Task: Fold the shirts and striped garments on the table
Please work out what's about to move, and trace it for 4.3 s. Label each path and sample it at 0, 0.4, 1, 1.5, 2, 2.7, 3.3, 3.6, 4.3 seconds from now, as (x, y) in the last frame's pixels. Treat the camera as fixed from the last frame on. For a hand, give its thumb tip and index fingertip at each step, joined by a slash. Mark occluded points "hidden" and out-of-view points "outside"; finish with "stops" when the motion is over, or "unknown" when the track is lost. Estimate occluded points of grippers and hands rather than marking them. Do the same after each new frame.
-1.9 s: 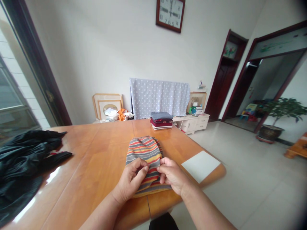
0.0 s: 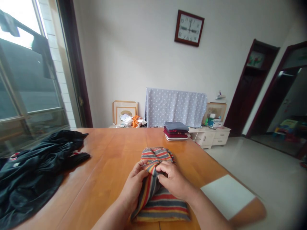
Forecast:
left hand: (151, 172)/(149, 162) (154, 173)/(154, 173) (158, 176)/(156, 177) (159, 177)/(156, 185) (163, 182)/(163, 181) (167, 196)/(167, 195) (168, 200)/(166, 195) (170, 205)/(168, 196) (169, 194)/(168, 195)
right hand: (161, 175)/(158, 178) (161, 174)/(157, 176) (162, 174)/(161, 174) (165, 181)/(161, 174) (178, 194)/(186, 209) (172, 185)/(178, 193) (182, 185)/(181, 186) (185, 187)/(185, 192) (189, 193)/(187, 178)

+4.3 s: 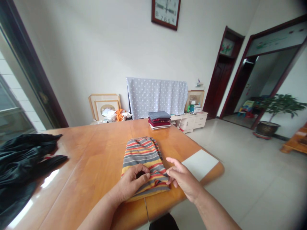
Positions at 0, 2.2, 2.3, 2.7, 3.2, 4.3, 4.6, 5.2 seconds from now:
multicolored striped garment: (144, 164) (123, 177) (125, 176) (129, 173) (130, 172) (124, 170) (126, 173) (131, 172)
left hand: (150, 174)/(150, 176) (74, 186)/(67, 172) (85, 181)/(85, 165) (104, 197)/(122, 181) (106, 195)/(120, 182) (102, 190)/(113, 183) (99, 184)/(108, 173) (107, 194)/(113, 174)
right hand: (166, 170)/(166, 159) (153, 171)/(152, 168) (153, 170)/(152, 168) (154, 170)/(153, 168) (144, 159)/(145, 160) (122, 146)/(125, 143) (111, 148)/(113, 145) (111, 152)/(117, 145)

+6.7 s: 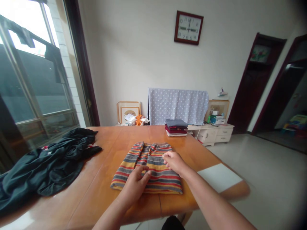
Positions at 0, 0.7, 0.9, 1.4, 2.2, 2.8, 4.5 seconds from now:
multicolored striped garment: (150, 166) (145, 167) (148, 167) (148, 168) (140, 170) (139, 171) (148, 174)
left hand: (151, 173)/(151, 171) (151, 175)/(146, 168) (154, 176)/(149, 171) (150, 176)/(150, 176) (118, 179)/(121, 169) (115, 178)/(118, 173) (122, 190)/(125, 180)

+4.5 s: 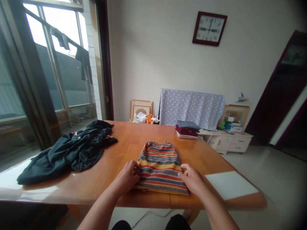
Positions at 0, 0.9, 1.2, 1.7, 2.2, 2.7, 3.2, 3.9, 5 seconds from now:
multicolored striped garment: (159, 167) (160, 167) (159, 165) (161, 164) (163, 162) (163, 164) (159, 166) (158, 165) (159, 150)
left hand: (136, 176)/(138, 168) (134, 166)/(136, 168) (143, 149)/(142, 151) (148, 141)/(147, 143) (156, 147)/(155, 143) (156, 150)/(155, 143) (134, 167)/(142, 162) (134, 172)/(143, 170) (148, 142)/(145, 146)

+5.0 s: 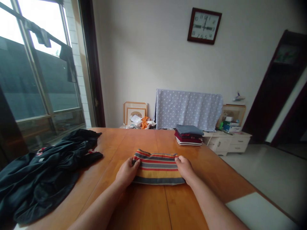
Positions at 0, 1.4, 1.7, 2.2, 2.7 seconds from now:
multicolored striped garment: (157, 169) (156, 169) (157, 192) (156, 197) (150, 185)
left hand: (141, 160)/(138, 164) (140, 160)/(141, 162) (126, 168)/(135, 170) (137, 162)/(133, 170) (134, 161)/(131, 162)
right hand: (175, 158)/(176, 163) (175, 156)/(176, 161) (182, 166)/(174, 172) (173, 162)/(175, 164) (171, 157)/(171, 156)

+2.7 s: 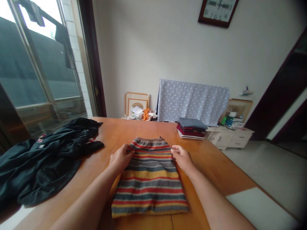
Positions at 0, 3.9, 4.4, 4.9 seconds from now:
multicolored striped garment: (151, 175) (172, 176) (176, 176) (177, 176)
left hand: (135, 152)/(132, 153) (131, 148)/(130, 152) (133, 150)/(133, 153) (139, 162)/(139, 163)
right hand: (172, 150)/(172, 149) (130, 164)/(132, 163) unknown

